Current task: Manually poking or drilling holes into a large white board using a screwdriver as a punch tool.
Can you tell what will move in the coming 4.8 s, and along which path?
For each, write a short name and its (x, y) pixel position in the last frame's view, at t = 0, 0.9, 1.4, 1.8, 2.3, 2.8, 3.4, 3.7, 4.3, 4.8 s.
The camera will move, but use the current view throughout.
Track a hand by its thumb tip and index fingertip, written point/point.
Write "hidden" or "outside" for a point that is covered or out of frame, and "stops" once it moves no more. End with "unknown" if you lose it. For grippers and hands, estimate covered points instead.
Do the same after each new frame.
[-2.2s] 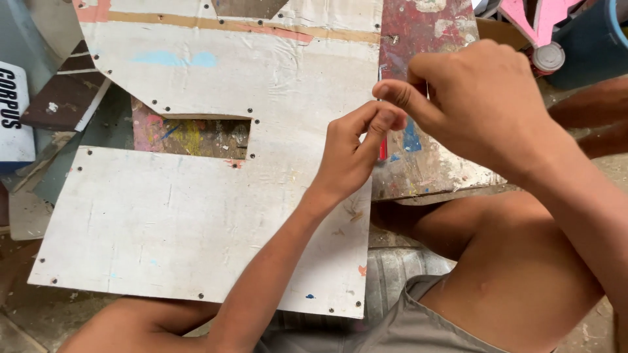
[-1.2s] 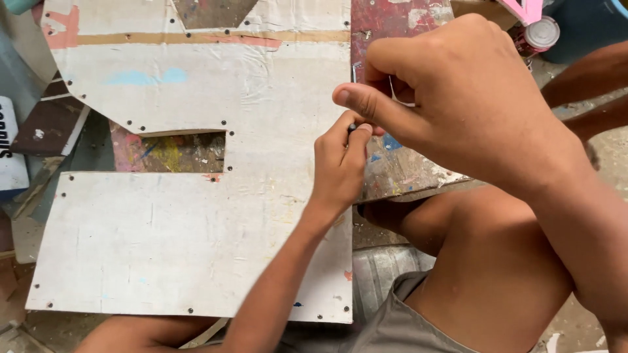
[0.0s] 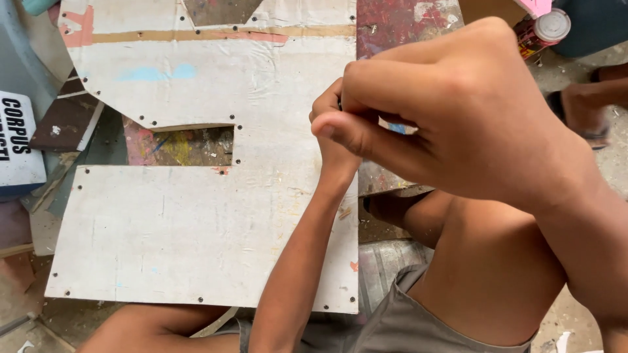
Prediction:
black metal drill bit: (339, 102) hidden hidden (357, 115) (355, 123) (354, 135) hidden hidden hidden hidden
left hand: (386, 92)/(390, 115) (374, 119)/(365, 143) (349, 124)/(375, 138) (361, 135)/(370, 123) (357, 139)/(362, 123) (349, 146)/(365, 126) (344, 145)/(365, 132) (349, 140)/(365, 127) (359, 125)/(361, 129) (356, 139)/(360, 141)
right hand: (321, 126)/(344, 127) (395, 110)/(399, 99) (372, 124)/(376, 116) (371, 120)/(363, 97) (379, 123)/(370, 110) (381, 129)/(369, 122) (359, 125)/(373, 122) (357, 117)/(380, 122) (351, 108)/(374, 122) (343, 118)/(386, 137)

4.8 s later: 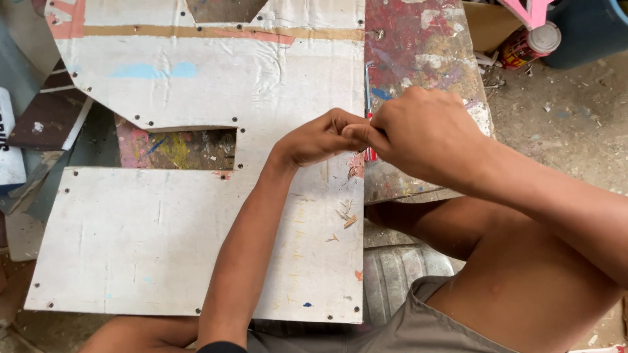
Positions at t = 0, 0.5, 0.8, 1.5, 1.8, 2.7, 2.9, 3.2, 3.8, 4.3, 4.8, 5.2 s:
black metal drill bit: hidden (316, 103) (318, 103) (319, 104) (338, 113) (361, 134) (360, 132) (327, 104) (330, 105) (343, 117) (355, 132) (350, 136)
left hand: (367, 147)/(370, 150) (305, 83)/(321, 87) (308, 78)/(324, 83) (309, 81)/(326, 83) (333, 95)/(345, 92) (370, 150)/(358, 136) (368, 145)/(361, 130) (326, 89)/(317, 88) (336, 106)/(331, 91) (358, 130)/(348, 116) (365, 130)/(350, 133) (357, 150)/(363, 140)
right hand: (355, 125)/(397, 147) (373, 153)/(373, 142) (372, 143)/(372, 147) (377, 145)/(381, 152) (410, 115)/(407, 107) (391, 107)/(399, 96) (389, 115)/(401, 106) (389, 150)/(392, 146) (401, 169)/(406, 161) (401, 161)/(404, 149) (389, 134)/(374, 118) (364, 134)/(378, 135)

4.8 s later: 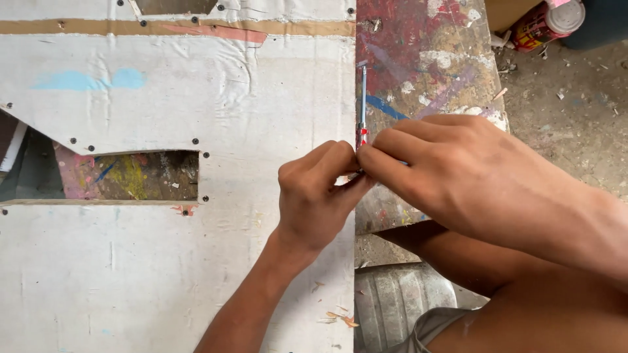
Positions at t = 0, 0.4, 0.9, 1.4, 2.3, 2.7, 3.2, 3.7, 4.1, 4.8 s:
black metal drill bit: (359, 174) (353, 178) (346, 183) (350, 179) (355, 174) hidden hidden hidden (372, 171) hidden
left hand: (373, 168)/(353, 176) (360, 190)/(369, 180) (372, 187)/(386, 179) (357, 187)/(383, 167) (368, 177)/(387, 168) (373, 174)/(388, 165) (379, 180)/(396, 182) (386, 190)/(400, 160) (383, 178)/(368, 174) (370, 172)/(376, 168)
right hand: (404, 178)/(386, 159) (371, 176)/(389, 178) (403, 187)/(394, 178) (364, 197)/(365, 202) (406, 172)/(401, 167) (409, 166)/(383, 159) (400, 169)/(395, 172) (390, 150)/(415, 181) (418, 172)/(399, 156) (390, 170)/(402, 171)

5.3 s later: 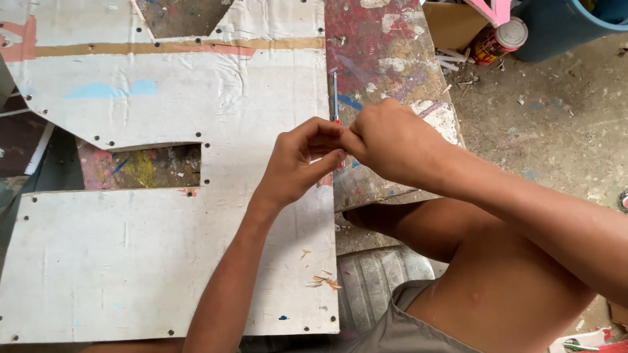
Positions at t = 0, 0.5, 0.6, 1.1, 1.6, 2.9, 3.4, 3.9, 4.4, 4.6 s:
black metal drill bit: hidden hidden (338, 148) hidden hidden (386, 143) (395, 138) (351, 147) (348, 146) (340, 149)
left hand: (345, 156)/(349, 136) (349, 156)/(342, 153) (347, 156)/(340, 156) (339, 163)/(330, 161) (338, 160)/(339, 161) (281, 100)/(304, 98) (278, 99)/(306, 100) (326, 138)/(329, 128) (337, 152)/(340, 139) (339, 159)/(341, 142)
right hand: (341, 133)/(380, 163) (356, 145)/(361, 138) (373, 147)/(359, 139) (362, 148)/(341, 140) (366, 146)/(329, 134) (405, 167)/(429, 174) (428, 160)/(431, 159) (380, 151)/(368, 142) (385, 150)/(364, 137) (386, 154)/(357, 140)

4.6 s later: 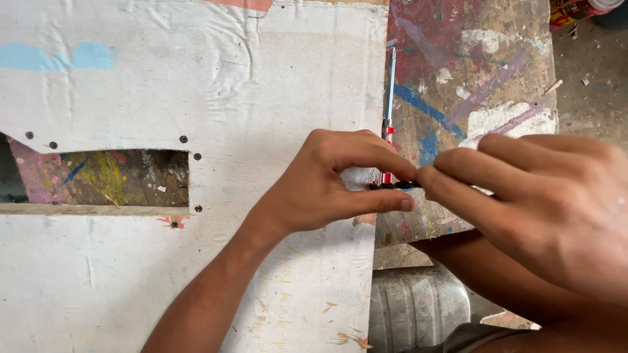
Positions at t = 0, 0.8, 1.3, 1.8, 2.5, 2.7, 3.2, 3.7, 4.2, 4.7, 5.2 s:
black metal drill bit: (404, 184) (408, 190) (411, 183) (399, 185) (404, 195) (405, 195) (412, 193) (401, 207) (408, 204) (401, 207) (404, 212)
left hand: (408, 212)/(414, 182) (406, 207)/(417, 197) (390, 194)/(419, 180) (391, 193)/(412, 189) (400, 211)/(415, 209) (398, 200)/(418, 194) (398, 217)/(398, 203) (395, 206)/(408, 209) (396, 214)/(412, 208) (394, 230)/(419, 198) (393, 232)/(403, 211)
right hand: (477, 202)/(435, 172) (431, 222)/(445, 194) (453, 196)/(463, 184) (454, 178)/(459, 178) (442, 199)/(451, 188) (434, 195)/(467, 192) (409, 206)/(470, 190) (421, 225)/(442, 208) (432, 220)/(458, 207) (408, 219)/(450, 211) (401, 216)/(448, 206)

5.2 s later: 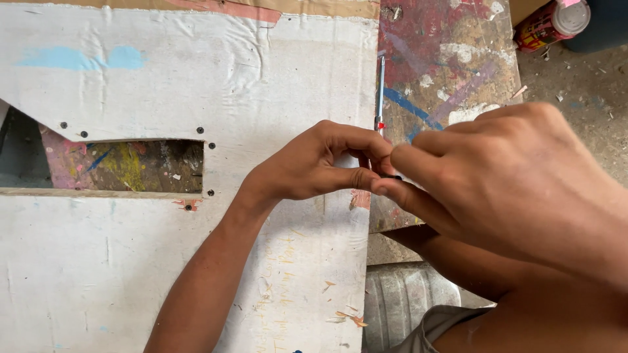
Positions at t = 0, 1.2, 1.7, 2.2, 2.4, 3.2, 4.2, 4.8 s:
black metal drill bit: (391, 177) hidden (392, 169) (392, 167) (387, 169) (381, 167) (384, 162) (394, 160)
left hand: (382, 193)/(390, 178) (393, 188)/(403, 169) (392, 186)/(392, 170) (397, 179)/(405, 164) (396, 184)/(404, 168) (392, 168)/(410, 158) (401, 175)/(395, 177) (400, 174)/(412, 159)
right hand: (389, 180)/(427, 172) (394, 170)/(410, 172) (421, 174)/(446, 166) (412, 169)/(446, 165) (406, 168)/(440, 169) (416, 138)/(454, 164) (401, 153)/(440, 183) (409, 164)/(430, 155)

